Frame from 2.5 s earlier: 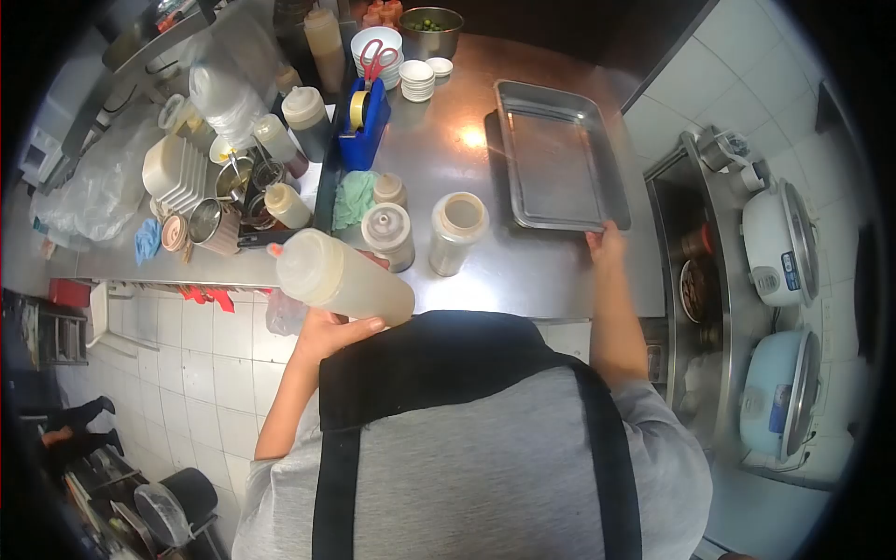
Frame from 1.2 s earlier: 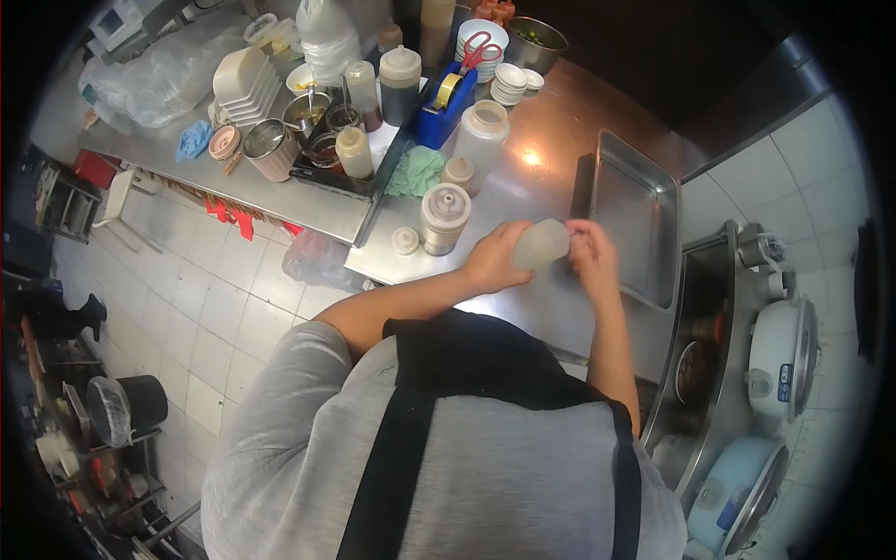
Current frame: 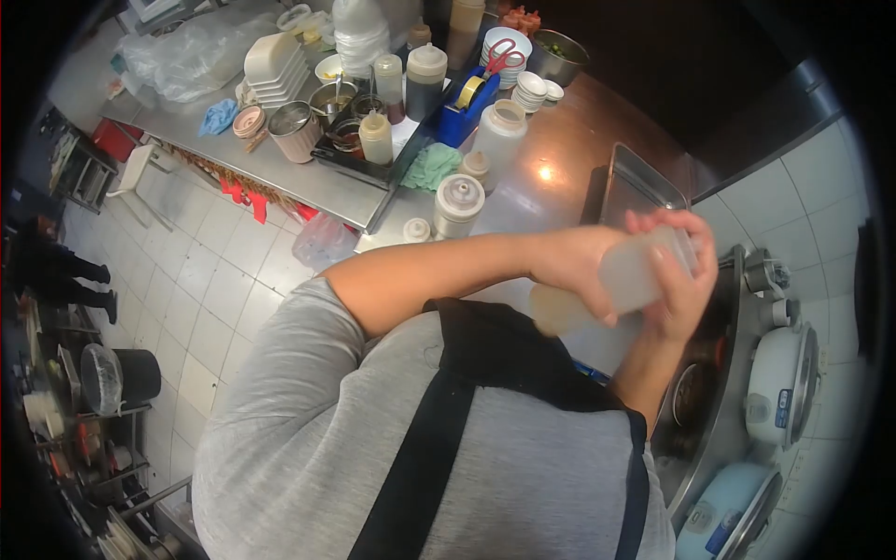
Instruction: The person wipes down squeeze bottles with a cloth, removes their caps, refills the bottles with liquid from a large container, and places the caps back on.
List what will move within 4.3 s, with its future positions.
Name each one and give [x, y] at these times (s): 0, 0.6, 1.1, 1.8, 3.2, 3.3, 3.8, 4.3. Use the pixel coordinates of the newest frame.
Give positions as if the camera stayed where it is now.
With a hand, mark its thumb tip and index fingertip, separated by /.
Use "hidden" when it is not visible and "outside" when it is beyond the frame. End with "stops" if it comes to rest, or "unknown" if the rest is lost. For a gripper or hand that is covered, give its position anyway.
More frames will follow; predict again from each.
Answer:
medium translucent squeeze bottle with pale liquid: [609, 283] [619, 235] [614, 309] [564, 247] [539, 177] stops
translucent nozzle cap with red tip: [675, 253] [663, 225] [708, 271] [620, 223] hidden hidden hidden [591, 309]
small yellowish squeeze bottle: [377, 140] [377, 140] [377, 140] [377, 140] [375, 130] [372, 104] [415, 170] [557, 197]
small yellowish nozzle cap: [374, 123] [374, 123] [374, 123] [374, 123] [376, 115] [376, 94] [429, 105] [560, 162]
left hand: [610, 319]/[645, 274] [610, 256]/[616, 201] [587, 325]/[654, 336] [559, 278]/[580, 229] [387, 131]/[381, 103] [390, 111]/[380, 80] [418, 151]/[474, 155] [583, 194]/[572, 170]
right hand: [654, 245]/[672, 213] [638, 204]/[678, 188] [695, 304]/[744, 192] [622, 248]/[615, 206] [492, 212]/[501, 167] [437, 176]/[453, 118] [419, 234]/[409, 195] [533, 201]/[565, 199]

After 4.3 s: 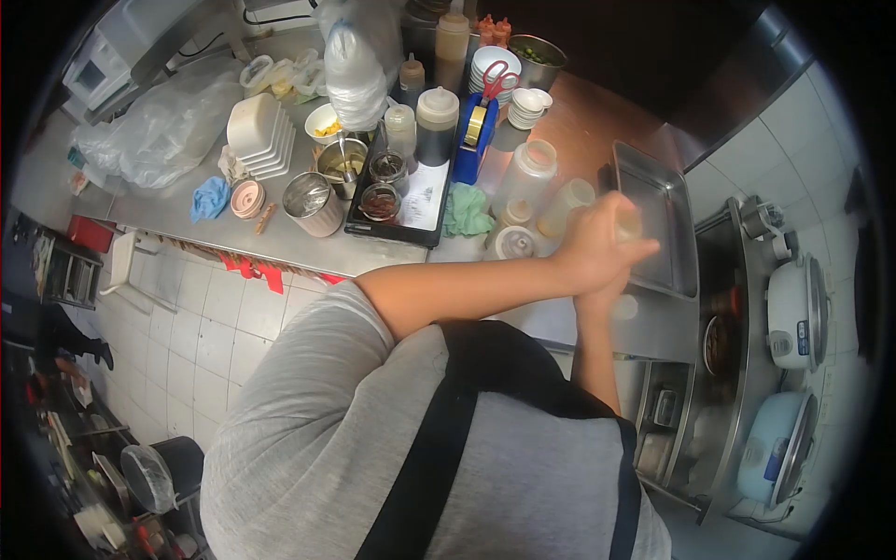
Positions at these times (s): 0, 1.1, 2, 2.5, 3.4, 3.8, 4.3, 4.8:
small yellowish squeeze bottle: [616, 245] [575, 238] stops
small yellowish nozzle cap: [626, 224] [553, 312] hidden hidden [605, 318] stops
slim squeeze bottle with reddish sauce: [402, 134] [402, 134] [403, 139] [409, 63] [633, 274] [635, 280] [715, 351] [654, 280]
clear long-nozzle cap: [399, 115] [399, 115] [402, 117] [394, 17] [673, 282] [696, 289] [785, 378] [717, 289]
left hand: [645, 247]/[630, 223] [555, 330]/[575, 310] [420, 136]/[382, 110] [436, 42]/[403, 22] [627, 288]/[638, 264] [615, 308]/[625, 279] [673, 419]/[703, 395] [644, 315]/[650, 276]
right hand: [583, 241]/[606, 230] [574, 254]/[593, 230] [592, 317]/[604, 295] [617, 287]/[637, 267] [658, 261]/[672, 250] [678, 266]/[690, 263] [786, 383]/[812, 314] [693, 268]/[753, 244]

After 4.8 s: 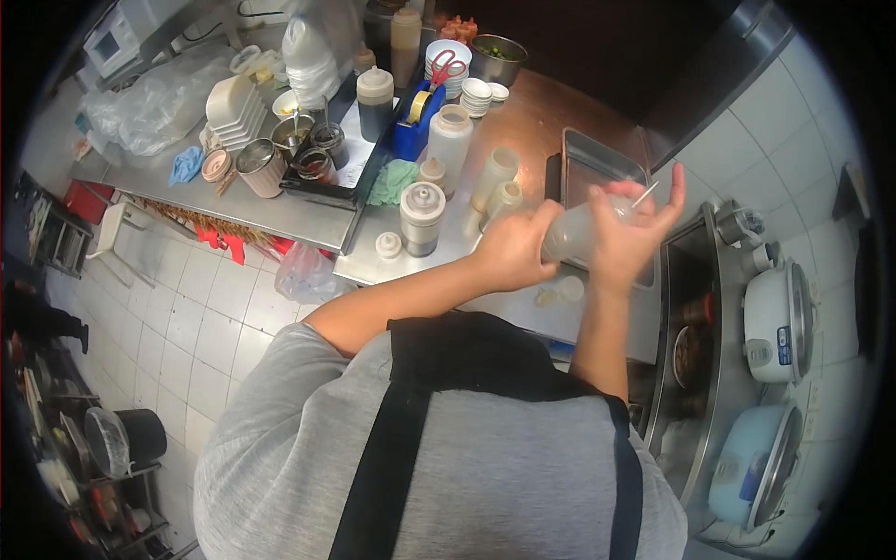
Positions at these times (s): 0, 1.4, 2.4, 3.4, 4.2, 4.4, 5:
slim squeeze bottle with reddish sauce: [571, 234] [586, 276] [197, 237] [233, 126] [255, 231] [273, 201] [272, 197]
clear long-nozzle cap: [620, 209] hidden [592, 306] stops
green cloth: [392, 182] [392, 182] [392, 182] [200, 73] [212, 178] [221, 158] [229, 148]
left hand: [553, 265]/[557, 221] [560, 324]/[586, 301] [225, 264]/[218, 222] [236, 174]/[234, 140] [229, 282]/[253, 261] [255, 254]/[274, 229] [251, 246]/[283, 210]
right hand: [591, 191]/[672, 166] [689, 222]/[702, 194] [383, 172]/[374, 166] [203, 104]/[224, 24] [214, 185]/[206, 144] [217, 149]/[223, 125] [228, 105]/[234, 105]

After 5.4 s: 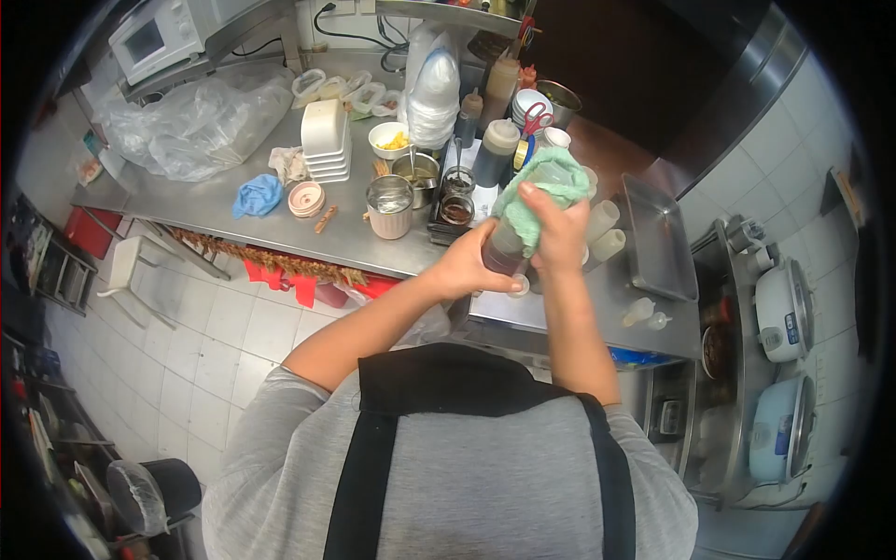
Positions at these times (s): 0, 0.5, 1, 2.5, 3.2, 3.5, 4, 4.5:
slim squeeze bottle with reddish sauce: [511, 241] [526, 198] [533, 186] [549, 289] [633, 282] [598, 254] stops
green cloth: [543, 189] [516, 229] [523, 227] [546, 328] [613, 330] [635, 327] [647, 312] [462, 295]
left hand: [518, 282]/[516, 237] [504, 252]/[487, 212] [525, 264]/[531, 230] [558, 323]/[574, 255] [646, 297]/[645, 271] [615, 264]/[603, 240] [648, 319]/[665, 291] [449, 302]/[435, 281]
right hand: [524, 185]/[539, 161] [482, 222]/[533, 190] [557, 177]/[540, 163] [526, 342]/[532, 298] [609, 328]/[608, 316] [641, 332]/[641, 312] [661, 316]/[652, 286] [519, 139]/[526, 105]

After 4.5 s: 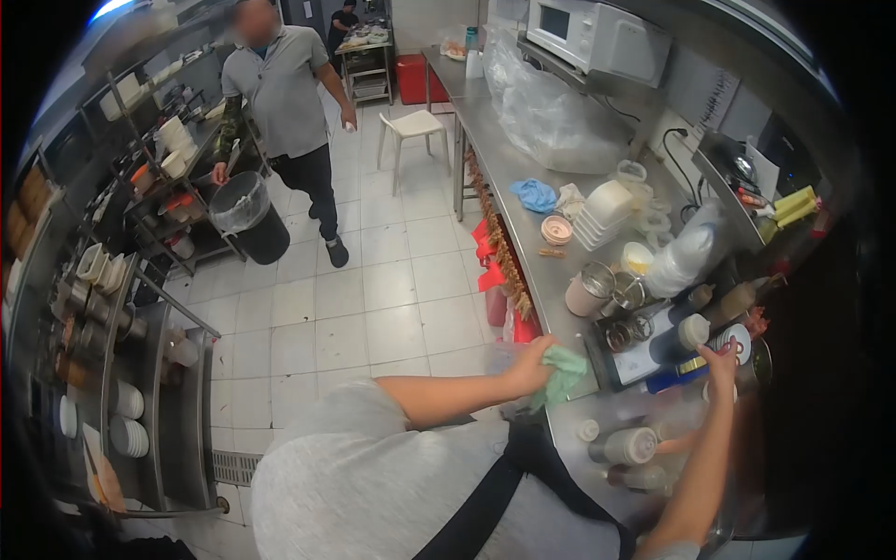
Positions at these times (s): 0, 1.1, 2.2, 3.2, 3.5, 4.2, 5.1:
green cloth: [559, 375] hidden [578, 345] stops
wide squeeze bottle with dark sauce: [676, 340] [704, 325] [650, 556] [643, 546] [622, 510] [619, 510] [640, 500]
wide white nozzle cap: [694, 330] [728, 316] outside [665, 534] [645, 514] [635, 513] [689, 506]
left hand: [548, 368]/[558, 347] [611, 344]/[627, 298] outside/[662, 540] outside/[660, 534] [596, 528]/[635, 492] [598, 524]/[628, 489] [614, 507]/[627, 480]
right hand: [702, 345]/[730, 330] [706, 318]/[742, 313] [666, 551]/[695, 547] outside/[736, 528] [626, 526]/[658, 503] [617, 529]/[645, 501] [681, 521]/[702, 494]

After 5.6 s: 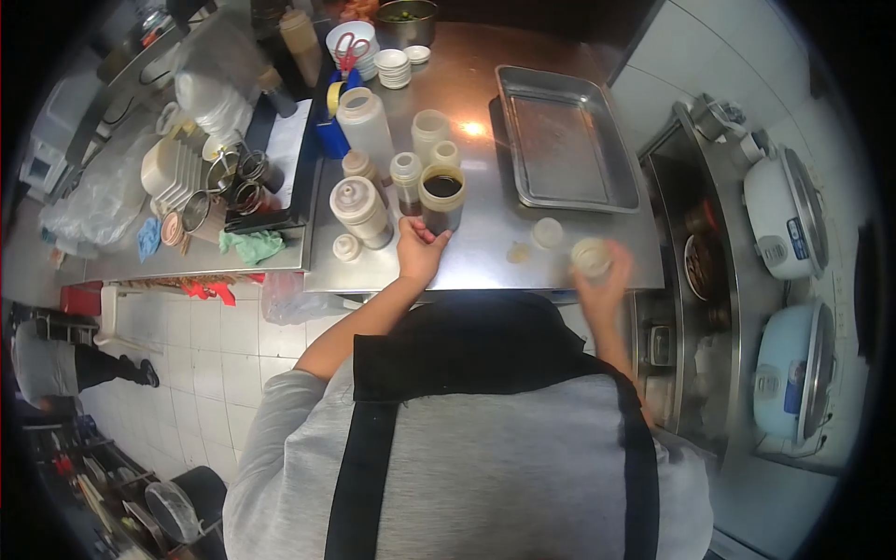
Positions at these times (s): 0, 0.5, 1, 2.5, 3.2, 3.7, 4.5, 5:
wide white nozzle cap: [591, 258] [573, 238] [526, 215] [569, 240] [569, 240] [569, 240] [569, 240] hidden
tall squeeze bottle with brown sauce: [301, 45] [301, 45] [301, 45] [301, 45] [295, 51] [310, 51] [438, 169] [431, 238]
left hand: [449, 234]/[424, 226] [436, 281]/[428, 268] [305, 283]/[301, 273] [391, 290]/[407, 235] [216, 297]/[207, 273] [198, 312]/[184, 287] [384, 261]/[353, 172] [376, 341]/[406, 228]
right hand: [578, 270]/[609, 241] [557, 257]/[597, 232] [527, 202]/[549, 174] [572, 231]/[584, 200] [274, 37]/[300, 8] [300, 20]/outside [421, 102]/[447, 87] [410, 292]/[302, 169]

